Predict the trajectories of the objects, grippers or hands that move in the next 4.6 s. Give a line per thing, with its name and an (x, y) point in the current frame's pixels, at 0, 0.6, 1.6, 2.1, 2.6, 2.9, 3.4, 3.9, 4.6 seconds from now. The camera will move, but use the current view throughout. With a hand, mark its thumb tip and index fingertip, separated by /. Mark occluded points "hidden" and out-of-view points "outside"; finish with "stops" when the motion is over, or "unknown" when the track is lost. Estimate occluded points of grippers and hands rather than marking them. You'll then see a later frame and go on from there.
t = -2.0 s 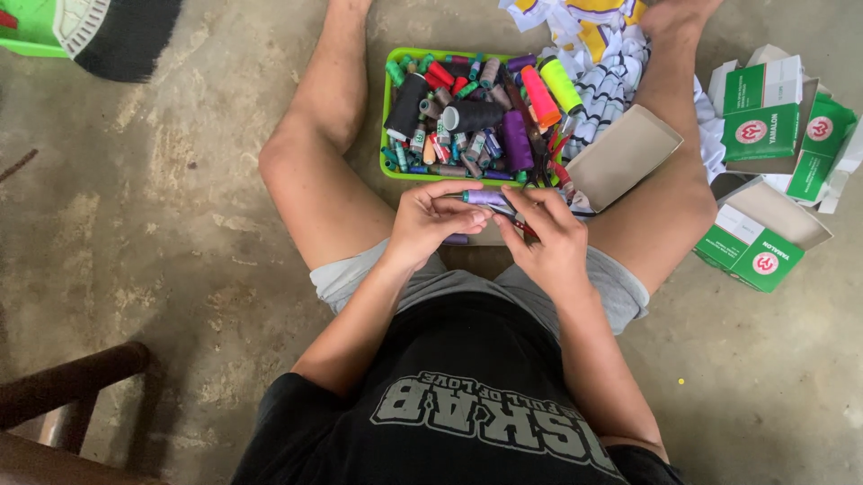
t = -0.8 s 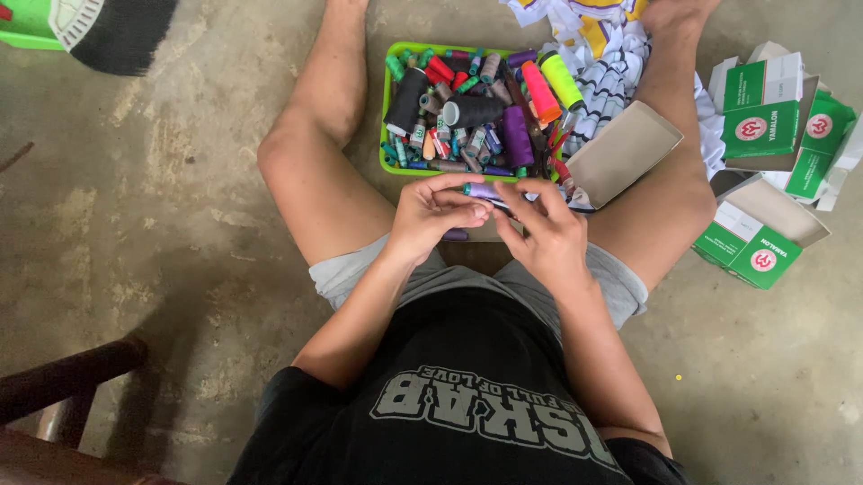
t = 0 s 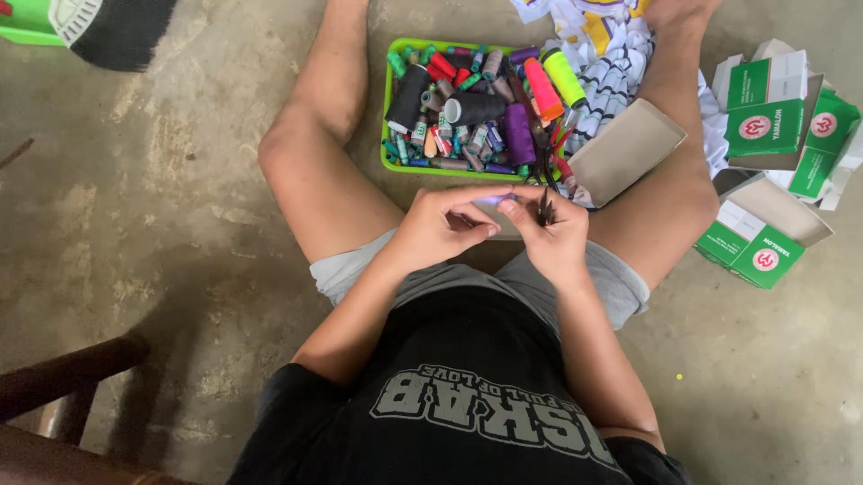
small lavender thread spool: (494, 199) (484, 191) (479, 194) (479, 194) (479, 194) (479, 194) (479, 194) (477, 211) (479, 199)
red-handled thread snips: (545, 210) (523, 196) (504, 200) (497, 207) (492, 210) (493, 210) (487, 219) (492, 214) (484, 216)
left hand: (488, 230)/(505, 187) (450, 191)/(450, 183) (445, 205)/(440, 189) stops
right hand: (503, 199)/(506, 188) (490, 195)/(498, 191) (496, 198)/(495, 195) (488, 208)/(479, 205) (482, 214)/(470, 207) (486, 213)/(474, 207) (485, 225)/(468, 227) (483, 220)/(479, 226) (474, 221)/(468, 211)

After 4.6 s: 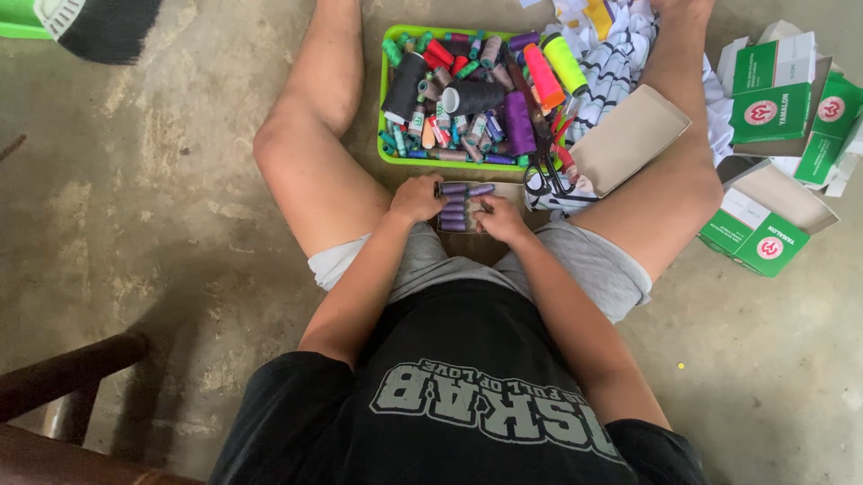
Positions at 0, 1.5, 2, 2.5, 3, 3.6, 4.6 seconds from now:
red-handled thread snips: (485, 207) (485, 206) (483, 206) (523, 203) (623, 155) (620, 144) (611, 149)
left hand: (448, 196)/(441, 180) (445, 192)/(440, 176) (553, 264)/(560, 228) (525, 209)/(523, 154) (495, 81)/(498, 60) (502, 53)/(504, 32) (479, 64)/(477, 49)
right hand: (475, 213)/(469, 202) (475, 214)/(478, 206) (484, 213)/(482, 215) (506, 198)/(505, 196) (637, 112)/(625, 111) (616, 121)/(610, 117) (604, 123)/(600, 119)

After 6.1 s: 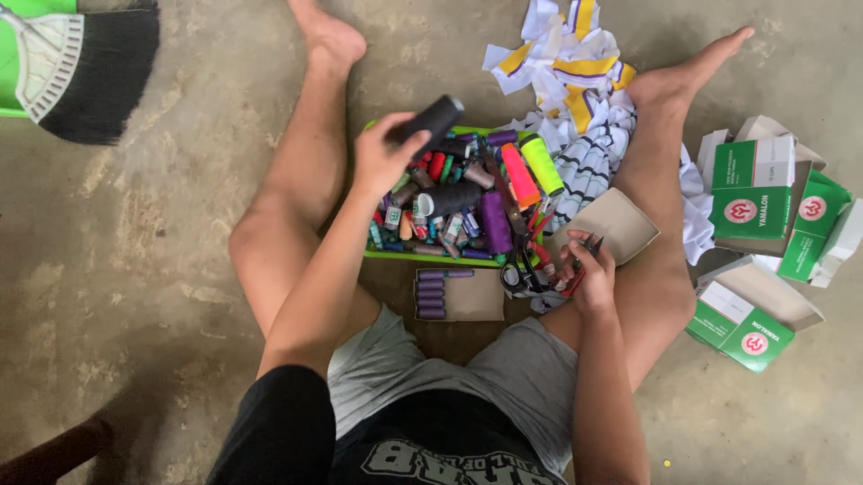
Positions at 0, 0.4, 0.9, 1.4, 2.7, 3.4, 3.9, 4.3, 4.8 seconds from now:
red-handled thread snips: (581, 265) (581, 264) (578, 264) (581, 259) hidden hidden hidden hidden (486, 208)
large black thread cone: (426, 124) (466, 143) (460, 150) stops
left hand: (428, 138)/(416, 117) (457, 148)/(466, 129) (395, 156)/(393, 140) (382, 202)/(381, 181) (366, 166)/(349, 131) (355, 148)/(351, 146) (370, 158)/(359, 155) (378, 168)/(360, 176) (373, 174)/(362, 189)
right hand: (573, 242)/(570, 233) (573, 240)/(570, 232) (571, 242)/(569, 232) (565, 245)/(567, 234) (366, 160)/(375, 143) (376, 169)/(380, 155) (378, 198)/(387, 188) (382, 208)/(389, 196) (451, 215)/(460, 205)

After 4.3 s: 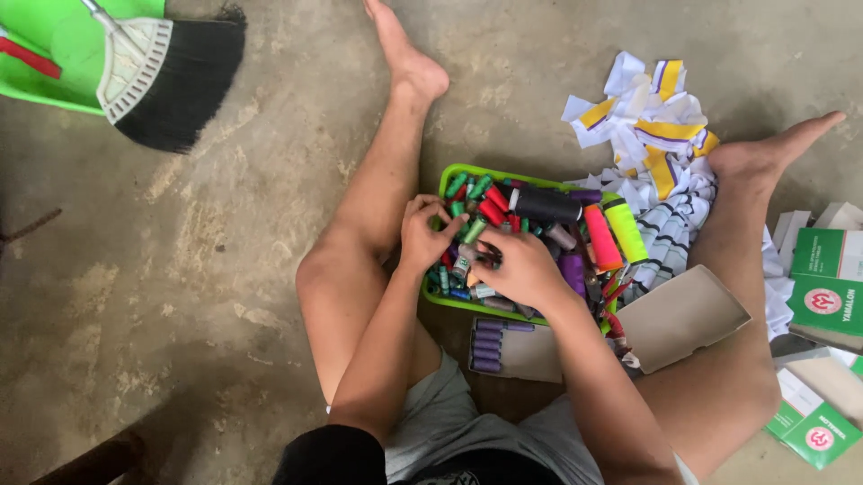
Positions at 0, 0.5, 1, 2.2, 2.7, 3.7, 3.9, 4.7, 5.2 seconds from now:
red-handled thread snips: hidden (593, 284) (619, 369) (480, 292) (571, 351) (560, 358) (564, 362) hidden hidden
large black thread cone: (533, 259) (533, 259) (533, 259) (533, 259) (533, 259) (472, 243) (473, 249) (473, 248) (484, 253)
small grey thread spool: hidden (537, 263) (568, 339) (465, 280) hidden hidden hidden hidden hidden
left hand: (464, 216)/(445, 222) (471, 230)/(456, 243) (555, 348)/(557, 321) (434, 246)/(433, 239) (478, 276)/(477, 262) (481, 279)/(447, 256) (487, 283)/(452, 249) (474, 274)/(480, 255) (484, 281)/(483, 265)
right hand: (474, 265)/(484, 254) (553, 285)/(563, 276) (574, 359)/(586, 348) (450, 288)/(463, 276) (546, 340)/(546, 333) (537, 349)/(542, 336) (543, 349)/(562, 325) (526, 290)/(553, 256) (536, 348)/(538, 323)

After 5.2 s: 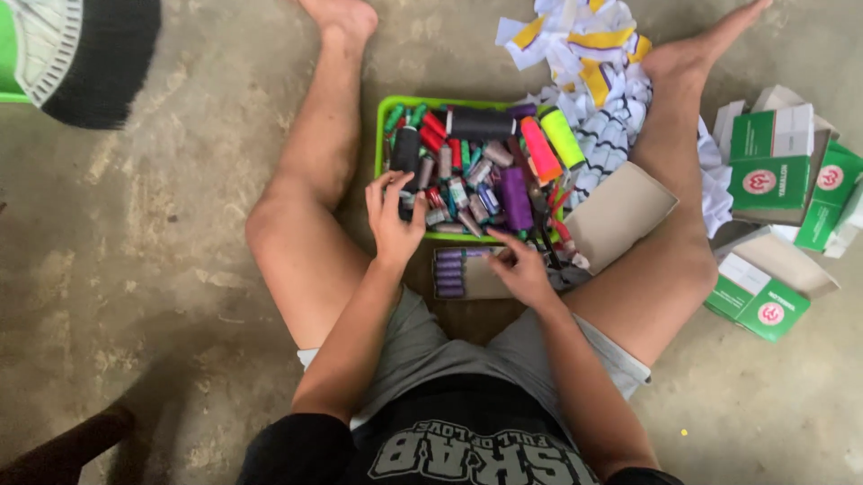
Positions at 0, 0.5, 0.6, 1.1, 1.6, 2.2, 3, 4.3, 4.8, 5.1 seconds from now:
red-handled thread snips: hidden hidden hidden hidden hidden hidden hidden (540, 202) (521, 203) (522, 199)
large purple thread cone: (515, 198) (515, 198) (515, 198) (518, 201) (527, 191) (445, 175) stops
left hand: (422, 197)/(415, 178) (475, 223)/(473, 216) (475, 226)/(472, 215) (475, 224)/(472, 210) (471, 217)/(471, 191) (465, 213)/(460, 200) (443, 203)/(451, 190) stops
right hand: (486, 260)/(485, 235) (476, 257)/(477, 231) (490, 247)/(494, 229) (509, 229)/(535, 222) (531, 215)/(523, 221) (492, 210)/(501, 209) (496, 206)/(502, 206) (521, 197)/(515, 196) (514, 206)/(520, 194) (509, 202)/(519, 189)

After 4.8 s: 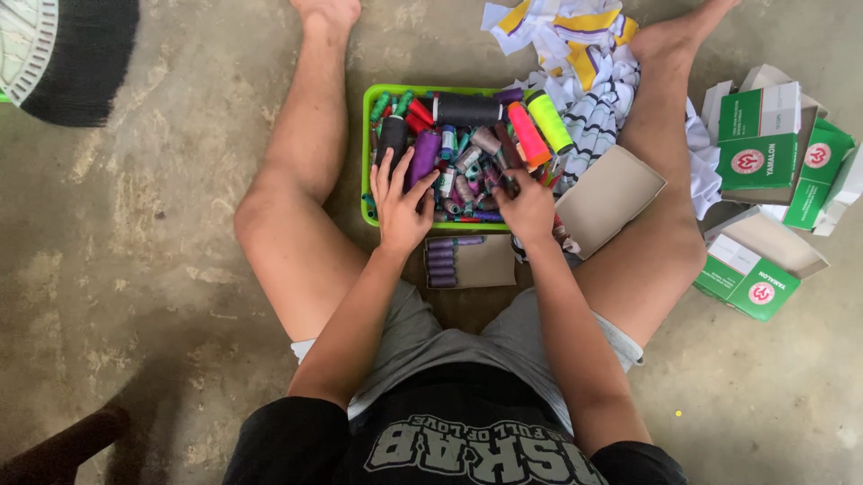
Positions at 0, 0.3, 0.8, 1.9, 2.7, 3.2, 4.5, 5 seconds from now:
red-handled thread snips: (508, 186) (509, 181) (488, 192) (488, 192) (488, 192) hidden hidden hidden
large black thread cone: (468, 109) (468, 109) (468, 109) (468, 109) (468, 109) (468, 109) (474, 122) (451, 165)
neon yellow thread cone: (547, 123) (547, 123) (547, 123) (548, 114) (466, 176) (472, 171) stops
neon pink-orange thread cone: (527, 135) (527, 135) (527, 135) hidden (524, 148) (492, 176) stops
left hand: (429, 188)/(438, 175) (428, 188)/(437, 176) (433, 188)/(438, 175) (550, 161)/(567, 121) (470, 221)/(486, 195) (473, 211)/(480, 173) (470, 143)/(473, 100) (459, 184)/(436, 149)
right hand: (502, 188)/(507, 177) (496, 184)/(506, 171) (496, 204)/(514, 158) (717, 197)/(717, 168) (523, 162)/(538, 151) (487, 195)/(502, 171) (559, 148)/(556, 123) (500, 172)/(515, 171)

